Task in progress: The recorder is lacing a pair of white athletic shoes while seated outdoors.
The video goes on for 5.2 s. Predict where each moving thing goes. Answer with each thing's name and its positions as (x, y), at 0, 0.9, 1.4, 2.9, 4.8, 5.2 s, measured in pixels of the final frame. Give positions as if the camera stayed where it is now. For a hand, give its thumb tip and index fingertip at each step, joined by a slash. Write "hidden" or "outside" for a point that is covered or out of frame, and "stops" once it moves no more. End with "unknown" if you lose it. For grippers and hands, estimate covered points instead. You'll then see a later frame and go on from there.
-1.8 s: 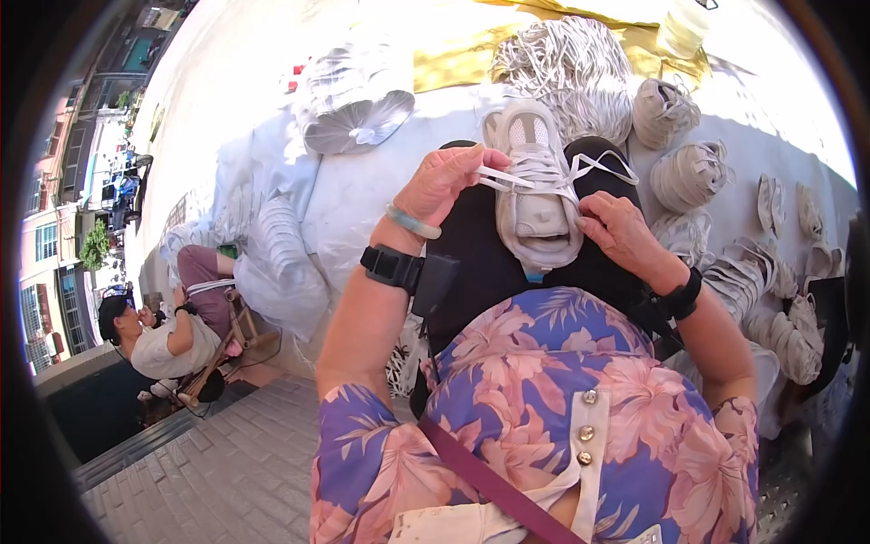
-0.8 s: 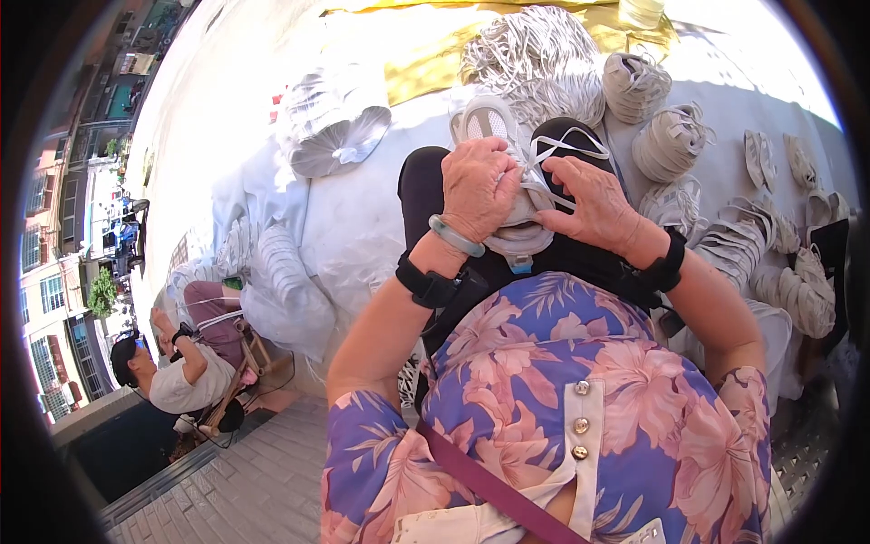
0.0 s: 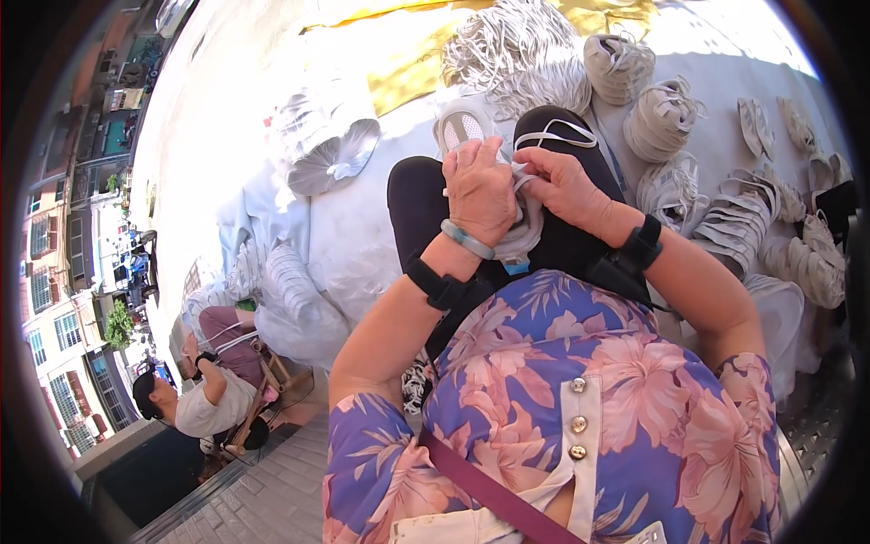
white shoelace: (522, 169) (484, 181) (496, 180) (487, 179) stops
left hand: (509, 182)/(504, 176) (422, 243)/(413, 227) (453, 218)/(445, 187) (438, 197)/(450, 209) (435, 221)/(442, 217) (432, 221)/(442, 217)
right hand: (527, 186)/(514, 168) (523, 201)/(530, 170) (567, 184)/(552, 166) (536, 175)/(530, 180) (521, 181)/(523, 180) (525, 181)/(530, 179)

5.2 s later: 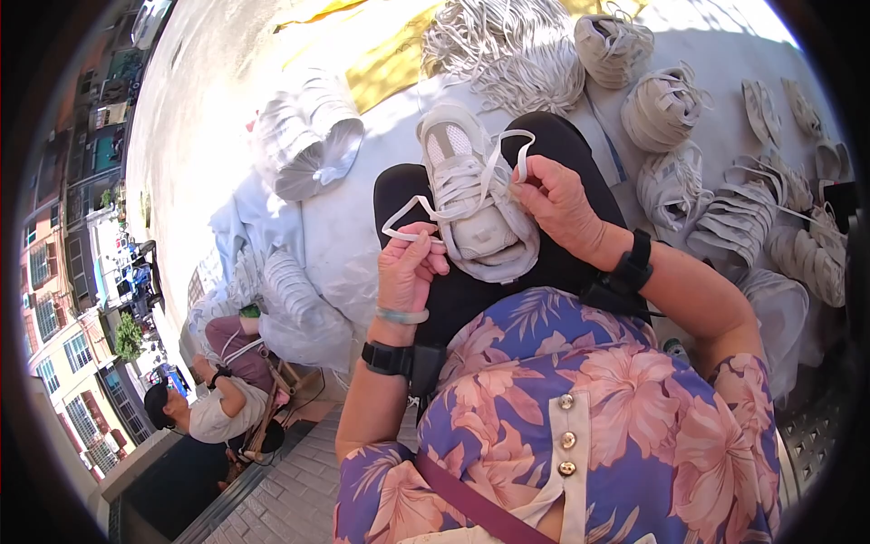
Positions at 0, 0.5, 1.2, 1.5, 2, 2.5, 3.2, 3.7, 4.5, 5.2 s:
white athletic shoe upper: (476, 193) (480, 187) (473, 190) (470, 181) (467, 182) (462, 173) (476, 175) (475, 181) (464, 190) (466, 193)
white shoelace: (470, 190) (474, 184) (470, 180) (469, 168) (462, 172) (462, 164) (473, 165) (475, 176) (466, 184) (473, 187)
left hand: (422, 234)/(432, 228) (431, 229)/(438, 229) (444, 201)/(453, 210) (463, 194)/(458, 200) (471, 220)/(456, 197) (465, 219)/(451, 208) (471, 211)/(469, 197) (454, 206)/(440, 199) (425, 214)/(417, 199) (445, 203)/(442, 191)
right hand: (517, 187)/(522, 185) (514, 194)/(522, 189) (494, 214)/(490, 209) (485, 209)/(483, 212) (481, 207)/(480, 203) (461, 207)/(461, 208) (494, 203)/(502, 199) (587, 214)/(594, 216) (550, 225)/(555, 206) (581, 233)/(590, 227)

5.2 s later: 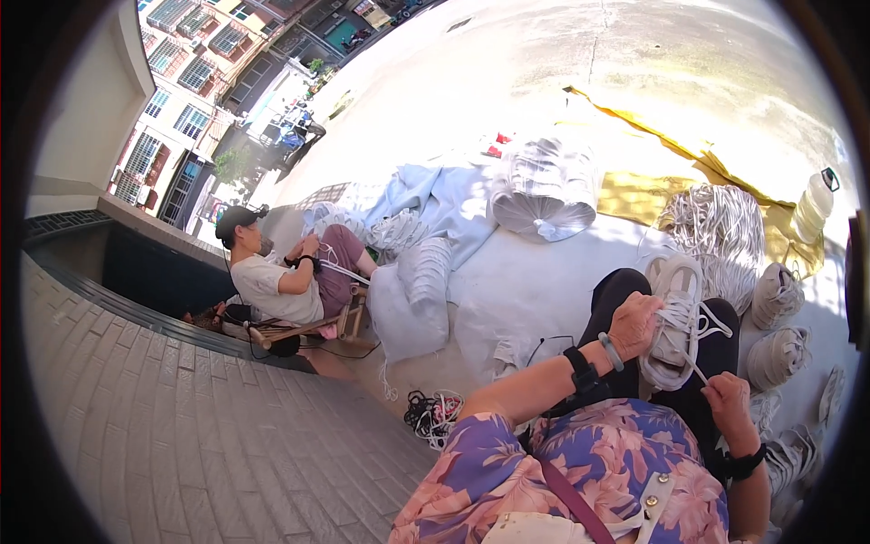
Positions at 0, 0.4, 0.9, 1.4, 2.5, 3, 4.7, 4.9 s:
white athletic shoe upper: (673, 321) (672, 320) (675, 318) (682, 314) (660, 314) (670, 313) (656, 320) (651, 326)
white shoelace: (678, 321) (685, 320) (692, 315) (709, 322) (684, 312) (692, 313) (661, 311) (655, 317)
left hand: (656, 317)/(662, 309) (664, 326)/(665, 318) (672, 334)/(672, 314) (697, 349)/(697, 336) (673, 335)/(672, 324) (679, 345)/(676, 327) (596, 324)/(596, 316) (588, 328)/(588, 320)
right hand: (709, 394)/(715, 394) (704, 401)/(714, 406) (684, 365)/(699, 332) (691, 358)/(706, 347) (676, 337)/(677, 334) (677, 339)/(678, 335) (688, 309)/(696, 299) (696, 310)/(705, 295)

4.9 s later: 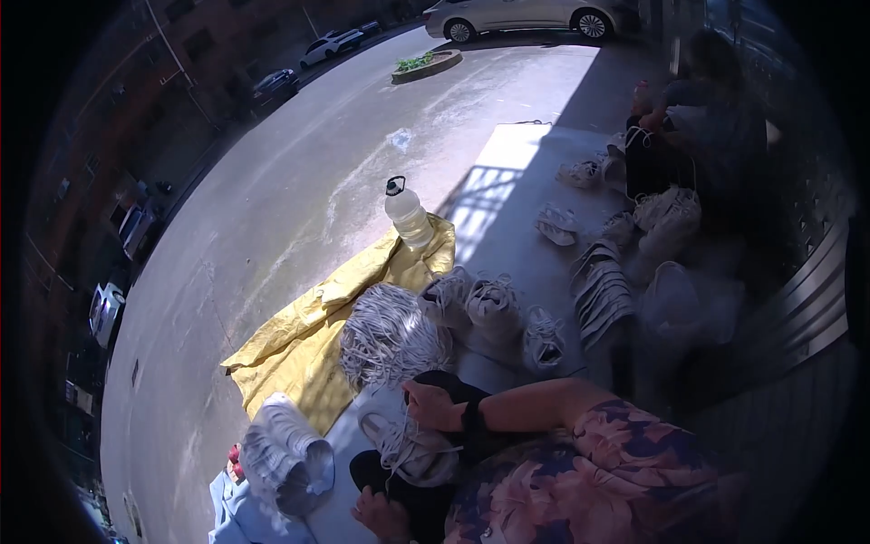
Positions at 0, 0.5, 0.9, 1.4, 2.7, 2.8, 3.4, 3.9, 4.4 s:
left hand: (393, 500)/(386, 498) (398, 478)/(386, 464) (398, 469)/(389, 459) (395, 452)/(394, 455) (370, 442)/(370, 443) (372, 446)/(371, 448) (415, 474)/(406, 471) (395, 476)/(396, 474) (397, 488)/(395, 486)
right hand: (412, 404)/(405, 390) (429, 397)/(425, 396) (432, 413)/(427, 409) (436, 420)/(427, 409) (429, 419)/(422, 413) (429, 416)/(422, 410) (457, 444)/(458, 428) (452, 418)/(446, 416) (466, 403)/(457, 404)

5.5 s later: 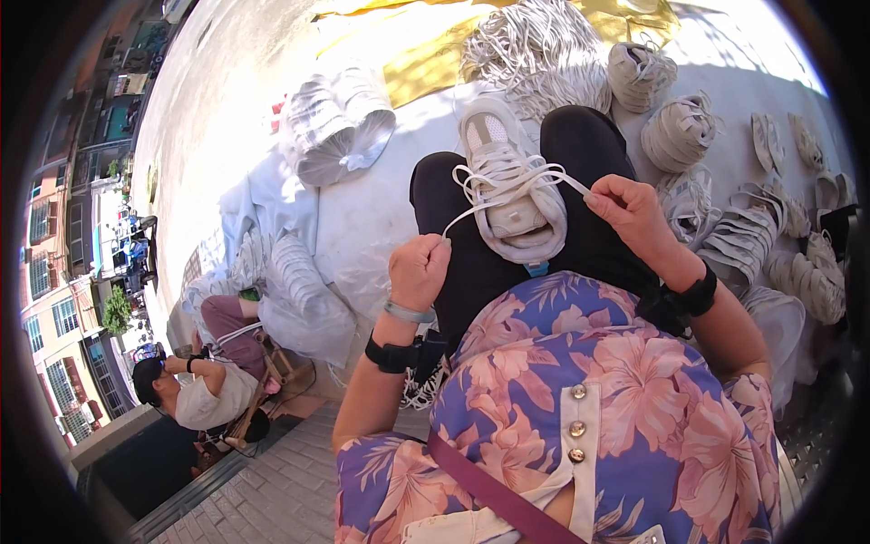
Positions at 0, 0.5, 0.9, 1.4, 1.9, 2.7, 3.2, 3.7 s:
white shoelace: (508, 180) (506, 175) (508, 175) (504, 174) (510, 173) (510, 170) (501, 168) (505, 161)
left hand: (444, 243)/(443, 247) (463, 216)/(471, 212) (467, 212)/(467, 211) (470, 209)/(472, 214) (474, 204)/(477, 210) (497, 214)/(479, 217) (504, 217)/(487, 209) (492, 211)/(481, 199)
right hand: (590, 199)/(595, 202) (558, 180)/(558, 185) (553, 183)/(553, 183) (542, 191)/(552, 188) (555, 211)/(572, 203) (561, 203)/(576, 204) (529, 196)/(529, 194) (503, 211)/(504, 208)

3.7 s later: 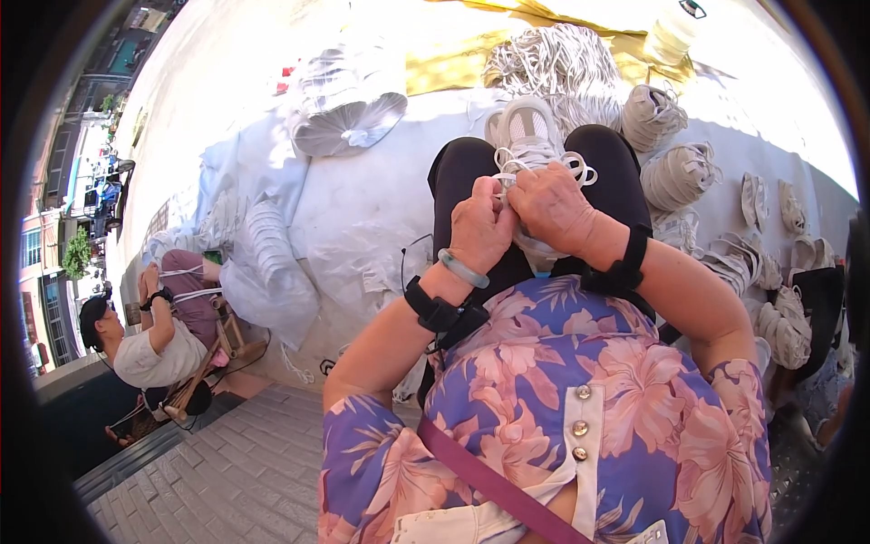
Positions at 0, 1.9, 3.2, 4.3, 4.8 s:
white shoelace: (533, 160) (544, 182) (541, 180) (541, 185) (536, 175)
left hand: (510, 205)/(501, 191) (517, 205)/(517, 188) (523, 235)/(518, 236) (529, 206)/(532, 189) (507, 182)/(506, 152)
right hand: (521, 208)/(522, 205) (625, 269)/(636, 265) (569, 210)/(572, 212) (558, 214)/(557, 200) (575, 172)/(573, 149)

